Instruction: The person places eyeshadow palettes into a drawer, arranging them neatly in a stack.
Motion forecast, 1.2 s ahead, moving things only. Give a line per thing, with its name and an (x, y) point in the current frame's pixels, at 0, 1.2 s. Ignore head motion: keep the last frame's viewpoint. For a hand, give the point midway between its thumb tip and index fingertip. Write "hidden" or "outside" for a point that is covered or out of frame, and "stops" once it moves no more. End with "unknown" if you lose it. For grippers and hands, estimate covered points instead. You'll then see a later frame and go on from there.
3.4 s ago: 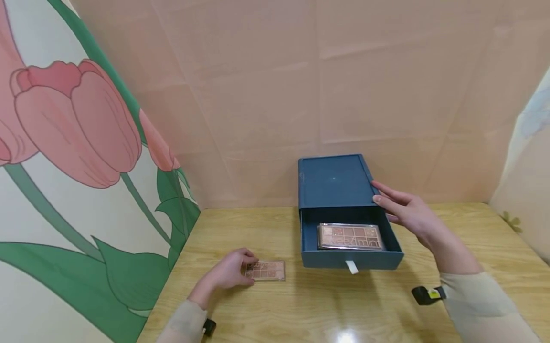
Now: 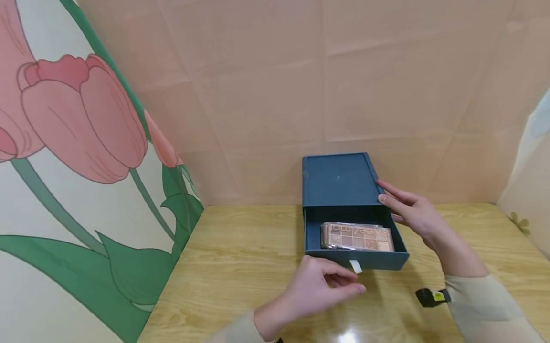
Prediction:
blue drawer with white pull tab: (356, 247) (346, 218)
left hand: (371, 287) (361, 228)

